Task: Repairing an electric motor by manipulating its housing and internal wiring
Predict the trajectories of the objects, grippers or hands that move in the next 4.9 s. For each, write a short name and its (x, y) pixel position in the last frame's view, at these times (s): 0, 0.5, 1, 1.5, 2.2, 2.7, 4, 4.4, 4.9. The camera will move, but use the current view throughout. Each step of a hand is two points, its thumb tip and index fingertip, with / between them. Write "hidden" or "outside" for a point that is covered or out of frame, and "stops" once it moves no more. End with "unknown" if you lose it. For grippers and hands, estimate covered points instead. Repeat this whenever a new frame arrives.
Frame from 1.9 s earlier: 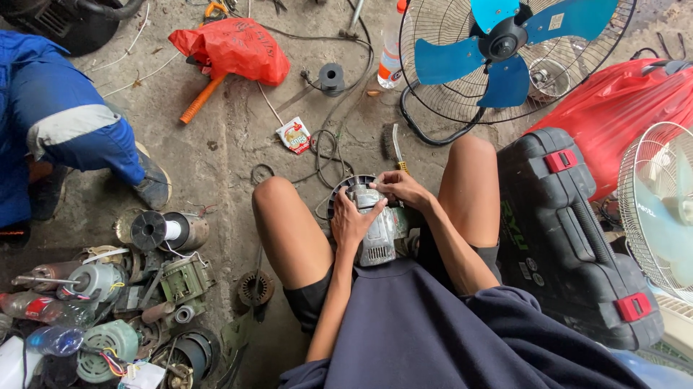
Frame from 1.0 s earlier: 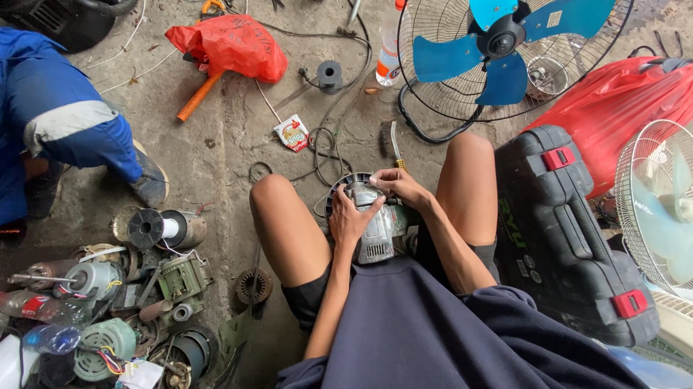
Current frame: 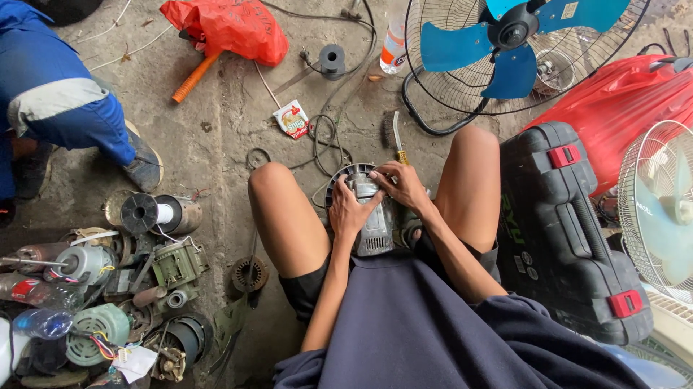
right hand: (371, 176)/(373, 181) (379, 183)/(377, 174) (376, 181)/(374, 177) (376, 179)/(372, 180) (371, 183)/(376, 189) (386, 169)/(386, 171) (376, 183)/(375, 177) (380, 185)/(373, 181) (375, 187)/(369, 183)

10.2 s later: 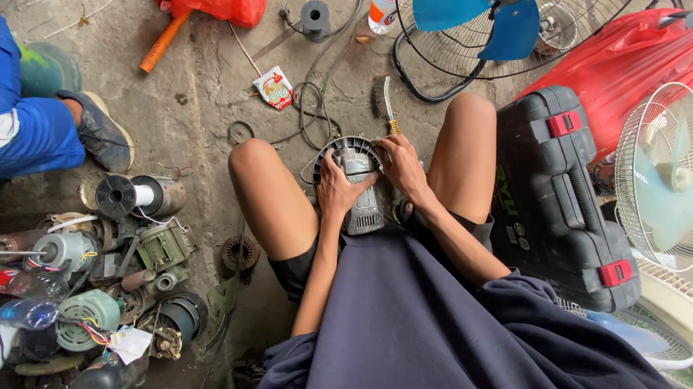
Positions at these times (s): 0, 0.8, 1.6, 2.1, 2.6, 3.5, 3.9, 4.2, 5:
left hand: (377, 176)/(332, 150) (375, 175)/(326, 150) (365, 177)/(330, 151) (357, 177)/(332, 151) (362, 203)/(332, 154) (378, 207)/(335, 161) (375, 194)/(334, 153) (363, 179)/(352, 172) (352, 164)/(348, 164)
right hand: (380, 151)/(373, 145) (376, 164)/(368, 154) (362, 168)/(361, 157) (356, 175)/(355, 151) (360, 184)/(362, 157) (358, 161)/(359, 162) (363, 152)/(363, 151) (354, 169)/(356, 167) (355, 161)/(351, 150)

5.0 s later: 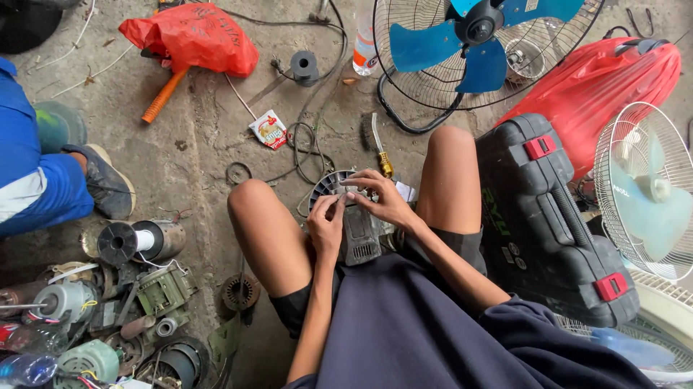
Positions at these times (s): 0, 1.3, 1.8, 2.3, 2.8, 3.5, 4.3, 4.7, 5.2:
left hand: (345, 197)/(342, 197) (378, 209)/(319, 181) (370, 213)/(324, 180) (371, 218)/(326, 182) (380, 216)/(326, 184) (377, 217)/(323, 184) (379, 216)/(324, 182) (376, 214)/(322, 182) (372, 219)/(330, 184)
right hand: (349, 195)/(344, 184) (351, 194)/(358, 192) (351, 195)/(364, 198) (353, 199)/(364, 200) (358, 190)/(365, 193) (354, 188)/(367, 192) (350, 184)/(364, 187) (344, 188)/(358, 192) (344, 195)/(358, 194)

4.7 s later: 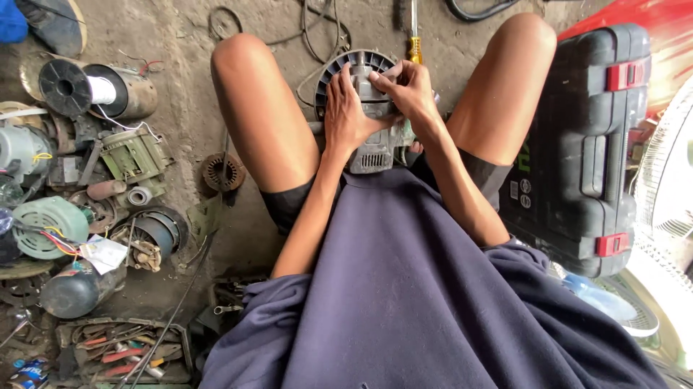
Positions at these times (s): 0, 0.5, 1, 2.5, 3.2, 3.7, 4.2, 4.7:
left hand: (399, 119)/(345, 62) (394, 124)/(353, 68) (392, 121)/(352, 67) (396, 120)/(354, 68) (394, 121)/(354, 65) (392, 119)/(354, 65) (377, 120)/(352, 70) (377, 110)/(352, 64)
right hand: (372, 77)/(387, 86) (368, 87)/(384, 89) (362, 83)/(375, 84) (361, 76)/(372, 76) (361, 87)/(372, 86) (360, 77)/(375, 79) (359, 92)/(378, 86) (363, 92)/(378, 88)

